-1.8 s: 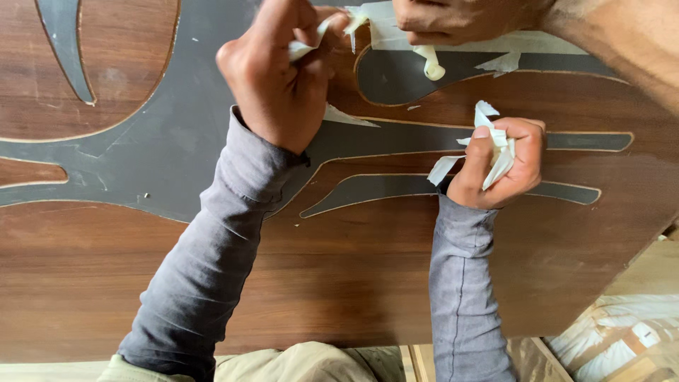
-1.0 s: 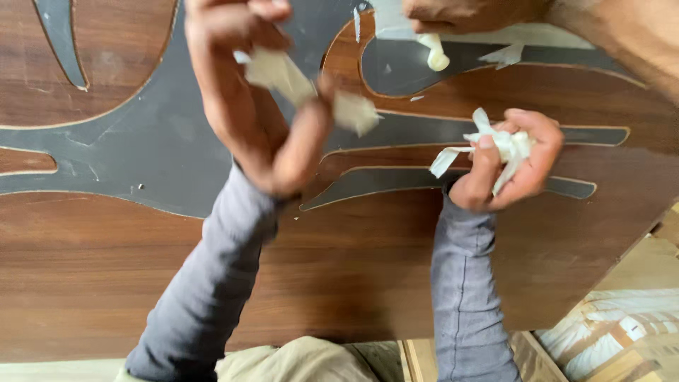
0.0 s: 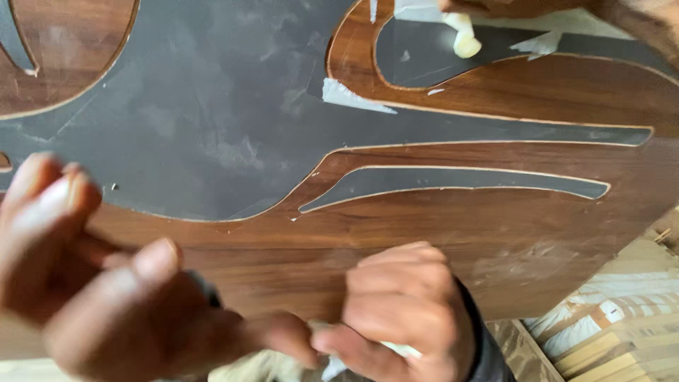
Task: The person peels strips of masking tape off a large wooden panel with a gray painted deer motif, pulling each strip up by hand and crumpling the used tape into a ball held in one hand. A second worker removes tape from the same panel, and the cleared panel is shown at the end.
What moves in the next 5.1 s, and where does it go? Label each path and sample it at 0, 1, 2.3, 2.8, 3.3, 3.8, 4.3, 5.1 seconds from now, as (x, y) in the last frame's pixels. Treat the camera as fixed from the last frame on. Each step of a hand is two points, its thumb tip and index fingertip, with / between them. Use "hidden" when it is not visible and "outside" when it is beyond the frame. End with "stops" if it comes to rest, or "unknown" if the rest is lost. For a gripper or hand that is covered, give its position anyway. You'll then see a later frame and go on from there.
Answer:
crumpled masking tape ball: (398, 349) (473, 166) (475, 174) stops
torn masking tape scrap: (350, 97) hidden hidden hidden hidden hidden (326, 92) (330, 82)
left hand: (238, 255)/(150, 211) (361, 127)/(377, 108) (351, 93)/(392, 97) (330, 82)/(304, 76) unknown
right hand: (324, 347)/(377, 335) (483, 134)/(478, 169) (465, 128)/(462, 167) (470, 126)/(464, 162) (469, 123)/(463, 162) (467, 126)/(462, 162) (465, 133)/(469, 169) (466, 136)/(465, 169)

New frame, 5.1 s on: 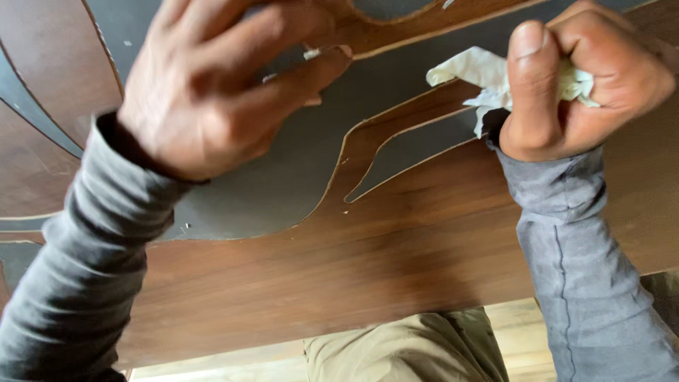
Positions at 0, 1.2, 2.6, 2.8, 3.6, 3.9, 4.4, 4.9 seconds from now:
crumpled masking tape ball: (569, 84) (558, 94) (553, 97) (555, 97) (553, 95) (548, 96) (541, 85) (613, 63)
torn masking tape scrap: (311, 55) (199, 121) hidden hidden hidden hidden hidden hidden
left hand: (279, 91)/(313, 59) (273, 98)/(212, 85) outside unknown
right hand: (531, 36)/(548, 80) (515, 52)/(532, 90) (507, 55)/(522, 91) (507, 56)/(523, 92) (512, 61)/(524, 90) (510, 51)/(524, 89) (501, 33)/(519, 80) (581, 12)/(548, 57)

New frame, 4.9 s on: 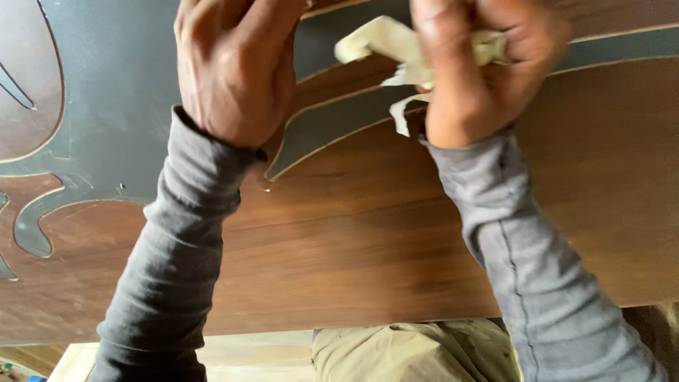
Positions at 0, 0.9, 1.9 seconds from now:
crumpled masking tape ball: (483, 50) (508, 76) (489, 83)
left hand: (273, 25)/(299, 2) (292, 20)/outside (326, 50)/outside
right hand: outside/(435, 46) (464, 33)/(472, 83) (446, 44)/(458, 81)

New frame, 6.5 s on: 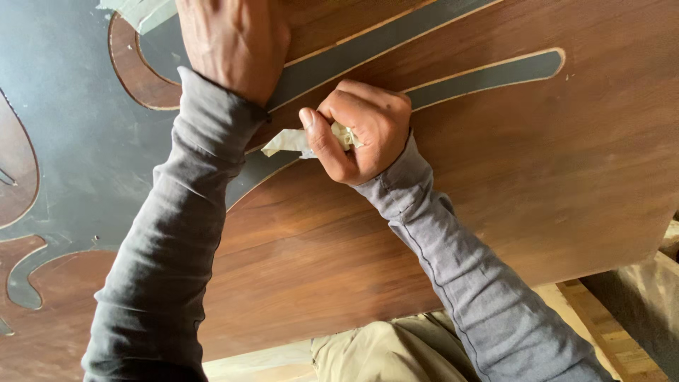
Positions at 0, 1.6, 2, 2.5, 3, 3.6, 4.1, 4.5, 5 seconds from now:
crumpled masking tape ball: (338, 137) (335, 142) (335, 145) (337, 144) (337, 144) (339, 140) (343, 130) (445, 65) (546, 3)
torn masking tape scrap: hidden outside outside (278, 3) (265, 15) outside (16, 25) (32, 37) (48, 50)
right hand: (309, 108)/(331, 126) (306, 112)/(332, 131) (306, 117)/(332, 134) (309, 116)/(329, 131) (308, 117)/(328, 132) (309, 115)/(328, 127) (310, 101)/(327, 117) (440, 16)/(438, 48) outside

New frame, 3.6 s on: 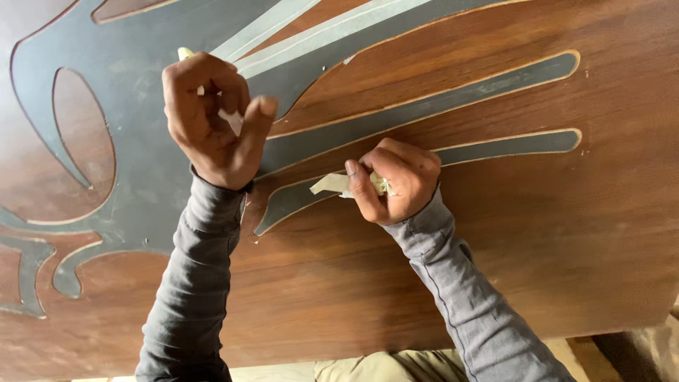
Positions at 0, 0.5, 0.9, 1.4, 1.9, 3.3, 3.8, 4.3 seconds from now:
crumpled masking tape ball: (376, 184) (379, 176) (475, 132) (567, 92) (568, 105) (412, 202) (499, 149) (455, 185)
torn masking tape scrap: (187, 54) (149, 80) (154, 87) (159, 94) (163, 99) (393, 219) hidden hidden
left hand: (272, 87)/(231, 69) (174, 66)/(187, 52) (139, 56)/(127, 93) (146, 69)/(140, 99) (170, 83)/(164, 128) (402, 271)/(397, 184) (393, 154)/(392, 138) (454, 160)/(463, 127)
right hand: (353, 161)/(367, 171) (355, 150)/(367, 163) (475, 95)/(469, 117) (592, 40)/(578, 48) (572, 65)/(574, 65) (418, 184)/(409, 202) (499, 116)/(490, 145) (465, 138)/(440, 146)

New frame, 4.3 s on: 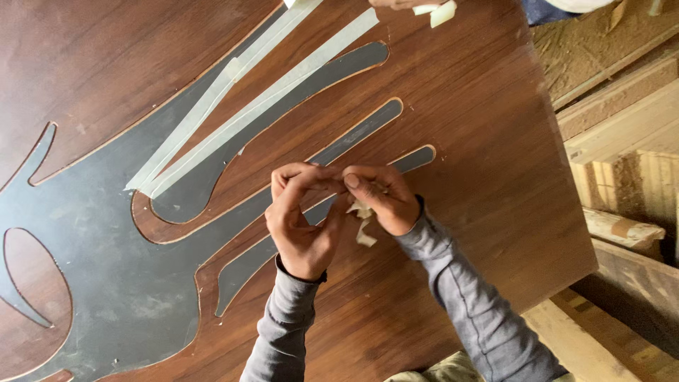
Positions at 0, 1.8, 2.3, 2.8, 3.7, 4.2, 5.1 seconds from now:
crumpled masking tape ball: (363, 215) (388, 132) (400, 125) (401, 126) (384, 134) stops
long masking tape strip: (265, 101) (265, 101) (265, 101) (265, 101) (265, 101) (312, 61) (260, 107)
right hand: (353, 178)/(342, 189) (356, 89)/(375, 113) (362, 97)/(378, 114) (373, 94)/(388, 112) (356, 99)/(376, 121) (360, 104)/(382, 126) (363, 107)/(378, 127)

